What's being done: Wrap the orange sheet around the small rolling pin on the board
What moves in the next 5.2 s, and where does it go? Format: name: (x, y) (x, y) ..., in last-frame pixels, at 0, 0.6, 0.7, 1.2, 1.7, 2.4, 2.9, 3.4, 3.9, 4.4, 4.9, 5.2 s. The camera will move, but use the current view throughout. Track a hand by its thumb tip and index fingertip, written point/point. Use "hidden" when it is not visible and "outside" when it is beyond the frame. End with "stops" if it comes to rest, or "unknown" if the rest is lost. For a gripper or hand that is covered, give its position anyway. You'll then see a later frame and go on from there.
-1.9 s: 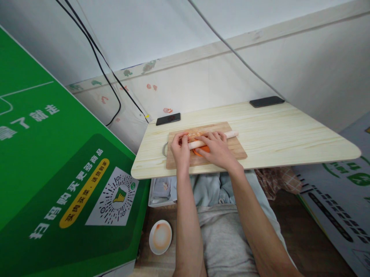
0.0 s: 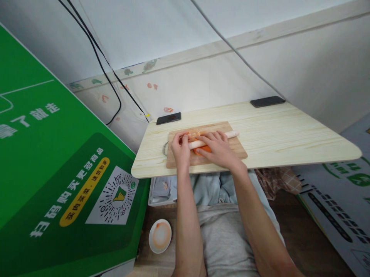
right hand: (197, 147)/(194, 139) (197, 146)/(194, 138) (197, 146)/(194, 138) (197, 146)/(194, 139) (197, 147)/(195, 138) (194, 142)/(194, 135) (197, 150)/(196, 139) (195, 139)/(194, 136) (198, 150)/(196, 140) (199, 151)/(196, 142) (194, 145)/(193, 135) (197, 150)/(194, 138)

